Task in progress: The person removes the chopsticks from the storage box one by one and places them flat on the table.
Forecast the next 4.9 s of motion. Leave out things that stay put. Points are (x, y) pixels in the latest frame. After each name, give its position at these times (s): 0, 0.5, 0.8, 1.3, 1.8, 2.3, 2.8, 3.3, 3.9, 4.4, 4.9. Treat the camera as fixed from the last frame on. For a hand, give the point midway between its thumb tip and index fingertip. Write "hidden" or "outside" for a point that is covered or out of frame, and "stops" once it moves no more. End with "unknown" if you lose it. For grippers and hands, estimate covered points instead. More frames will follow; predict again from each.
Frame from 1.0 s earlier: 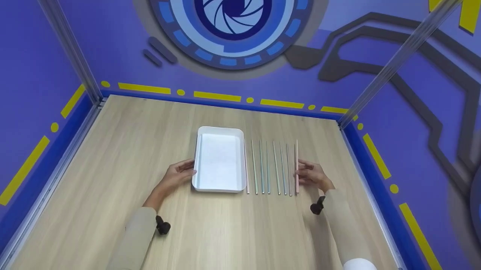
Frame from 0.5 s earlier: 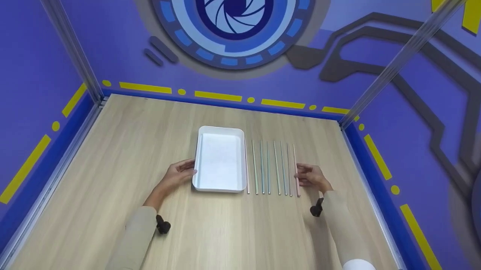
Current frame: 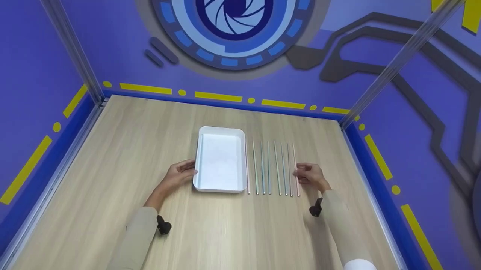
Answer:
light blue chopstick: (201, 160) (201, 160) (201, 160) (201, 160) (201, 160) (201, 161) (209, 160) (213, 161) (219, 159) (232, 157) (247, 155)
right hand: (299, 170) (278, 156) (253, 150) (218, 156) (206, 161) (205, 161) (212, 162) (214, 161) (220, 156) (233, 154) (249, 153)

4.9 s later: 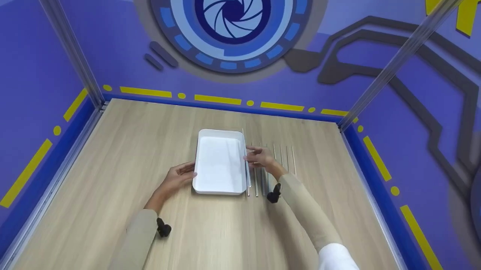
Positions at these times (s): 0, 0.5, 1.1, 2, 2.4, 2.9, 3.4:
light blue chopstick: (247, 157) (268, 158) (291, 163) (303, 170) (304, 175) stops
right hand: (248, 155) (270, 155) (293, 159) (306, 168) (306, 172) stops

